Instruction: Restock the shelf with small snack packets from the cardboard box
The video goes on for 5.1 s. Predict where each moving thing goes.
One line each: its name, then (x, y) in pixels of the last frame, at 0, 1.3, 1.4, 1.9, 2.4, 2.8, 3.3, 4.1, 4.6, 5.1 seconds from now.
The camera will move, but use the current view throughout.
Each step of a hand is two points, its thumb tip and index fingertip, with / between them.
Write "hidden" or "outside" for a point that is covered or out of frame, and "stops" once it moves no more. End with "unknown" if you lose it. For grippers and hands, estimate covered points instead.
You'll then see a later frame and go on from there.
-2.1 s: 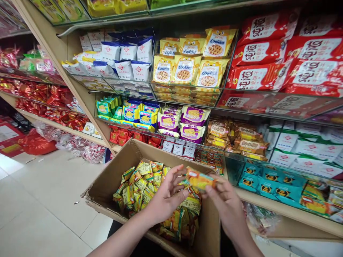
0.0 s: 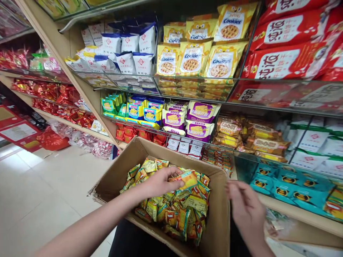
yellow-orange snack packet: (185, 180) (204, 210) (228, 195) hidden hidden hidden hidden hidden hidden hidden
yellow-orange snack packet: hidden hidden hidden hidden hidden hidden (201, 199) (205, 203) (243, 179) (211, 164)
left hand: (184, 184)/(183, 181) (192, 183)/(195, 195) (191, 186)/(194, 192) (188, 198)/(185, 204) (188, 208)/(189, 208) (196, 216)/(202, 198) (204, 194)/(206, 201) (193, 178)/(184, 193) (198, 161)/(195, 153) (191, 165)/(186, 165)
right hand: (230, 185)/(228, 182) (209, 217)/(205, 202) (234, 200)/(230, 191) (227, 171)/(227, 167) (225, 172)/(226, 168) (231, 195)/(229, 195) (221, 196)/(219, 186) (224, 193)/(209, 193) (248, 181)/(249, 179) (212, 166)/(211, 162)

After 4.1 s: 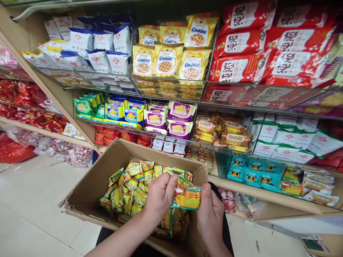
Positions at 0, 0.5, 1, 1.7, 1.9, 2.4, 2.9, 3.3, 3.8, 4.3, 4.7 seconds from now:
yellow-orange snack packet: (187, 197) (222, 172) (196, 161) hidden hidden hidden hidden hidden hidden hidden hidden
yellow-orange snack packet: hidden hidden hidden hidden hidden (172, 181) (183, 191) (186, 194) (171, 202) (173, 197) (191, 207)
left hand: (175, 175)/(167, 191) (181, 159)/(179, 152) (175, 164)/(171, 164) (173, 173)/(178, 170) (172, 183)/(175, 173) (167, 182)/(170, 178) (170, 175)/(171, 186) (169, 177)/(168, 185) (170, 181)/(169, 176) (174, 186)/(175, 170) (196, 222)/(186, 169)
right hand: (203, 185)/(191, 188) (225, 173)/(227, 171) (197, 163)/(195, 160) (206, 172)/(204, 172) (204, 192)/(203, 192) (206, 188)/(204, 184) (201, 181)/(196, 189) (206, 181)/(197, 188) (171, 220)/(178, 230) (174, 211)/(179, 198) (190, 218)/(189, 203)

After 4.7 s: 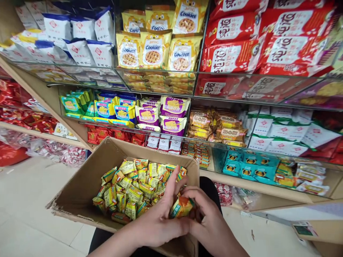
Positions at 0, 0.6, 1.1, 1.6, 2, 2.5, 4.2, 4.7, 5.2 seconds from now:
yellow-orange snack packet: (182, 207) (204, 161) (203, 162) hidden hidden hidden hidden hidden hidden
yellow-orange snack packet: hidden hidden hidden hidden (178, 205) (177, 197) hidden hidden hidden
left hand: (187, 222)/(178, 168) (174, 194)/(173, 184) (172, 207)/(176, 199) (159, 213)/(167, 214) (179, 207)/(174, 192) (162, 185)/(165, 193) (164, 213)/(166, 213) (166, 212)/(169, 212) (167, 213)/(170, 212)
right hand: (181, 218)/(181, 203) (204, 163)/(206, 159) (208, 163)/(206, 164) (207, 189)/(205, 188) (190, 188)/(189, 191) (194, 180)/(193, 193) (213, 158)/(216, 154) unknown

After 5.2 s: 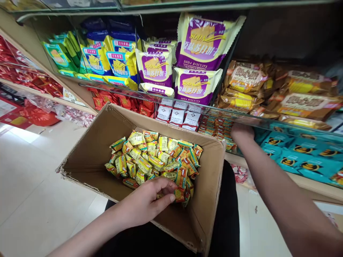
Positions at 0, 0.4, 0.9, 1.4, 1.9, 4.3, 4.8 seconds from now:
left hand: (173, 197)/(177, 195) (175, 193)/(185, 175) (177, 182)/(182, 179) (196, 204)/(184, 173) (173, 163)/(170, 176) (161, 189)/(167, 184) (161, 188)/(166, 186)
right hand: (235, 124)/(233, 125) (219, 183)/(216, 181) (216, 181)/(216, 179) (213, 186)/(213, 185) (223, 187)/(217, 201) unknown

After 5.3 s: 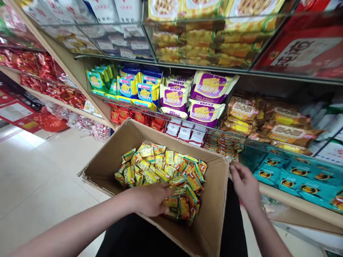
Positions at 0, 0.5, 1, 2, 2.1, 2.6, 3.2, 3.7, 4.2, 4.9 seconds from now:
yellow-orange snack packet: hidden (193, 174) (211, 191) (219, 209) (242, 187) hidden hidden hidden hidden hidden
left hand: (171, 205)/(180, 191) (191, 178)/(192, 170) (204, 173)/(205, 176) (204, 177)/(212, 179) (200, 181)/(205, 176) (194, 204)/(198, 205) (194, 204)/(198, 207) (175, 183)/(181, 174) (190, 167)/(189, 166) (189, 176)/(181, 187)
right hand: (230, 168)/(229, 165) (225, 190)/(223, 187) (231, 183)/(222, 187) (234, 218)/(234, 207) (252, 197)/(255, 193) (240, 156)/(240, 158) (228, 152)/(232, 151) (225, 183)/(221, 185) (217, 194)/(215, 193) (213, 187)/(209, 197)

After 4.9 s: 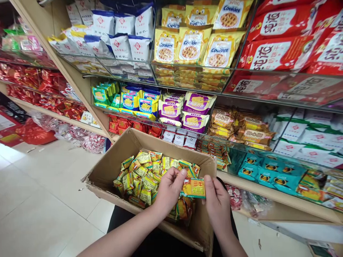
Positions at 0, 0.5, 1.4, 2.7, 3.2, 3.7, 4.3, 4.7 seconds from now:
yellow-orange snack packet: (193, 188) (195, 190) (229, 161) hidden hidden hidden hidden hidden
left hand: (186, 171)/(180, 182) (182, 166)/(175, 180) (172, 189)/(172, 192) (176, 191)/(176, 197) (176, 193)/(176, 199) (176, 195)/(177, 198) (174, 198)/(176, 200) (175, 202)/(177, 201)
right hand: (205, 180)/(203, 190) (214, 185)/(208, 193) (233, 164)/(235, 162) unknown

